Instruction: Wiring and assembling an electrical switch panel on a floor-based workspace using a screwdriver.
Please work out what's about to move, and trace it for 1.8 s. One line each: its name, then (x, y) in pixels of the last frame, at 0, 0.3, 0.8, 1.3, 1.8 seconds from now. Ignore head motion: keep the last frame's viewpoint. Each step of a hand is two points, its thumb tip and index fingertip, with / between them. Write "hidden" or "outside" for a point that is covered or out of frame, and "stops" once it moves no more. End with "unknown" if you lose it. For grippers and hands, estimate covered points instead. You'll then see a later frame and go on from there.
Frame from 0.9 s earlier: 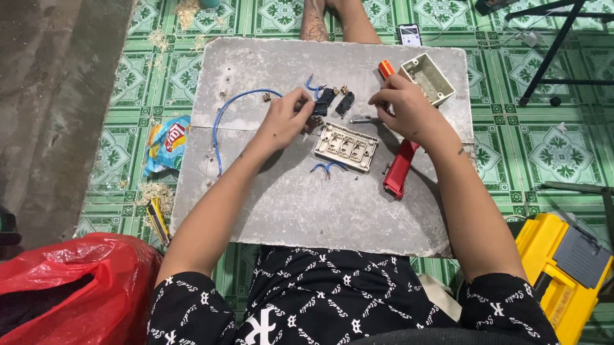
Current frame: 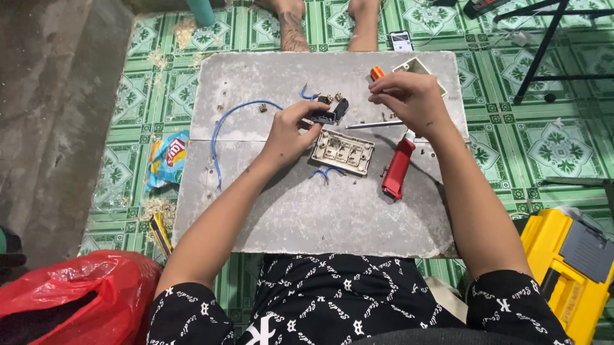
right hand: (376, 97)/(373, 90) (371, 98)/(359, 94) (362, 105)/(362, 85) (358, 112)/(356, 99) (361, 105)/(357, 93)

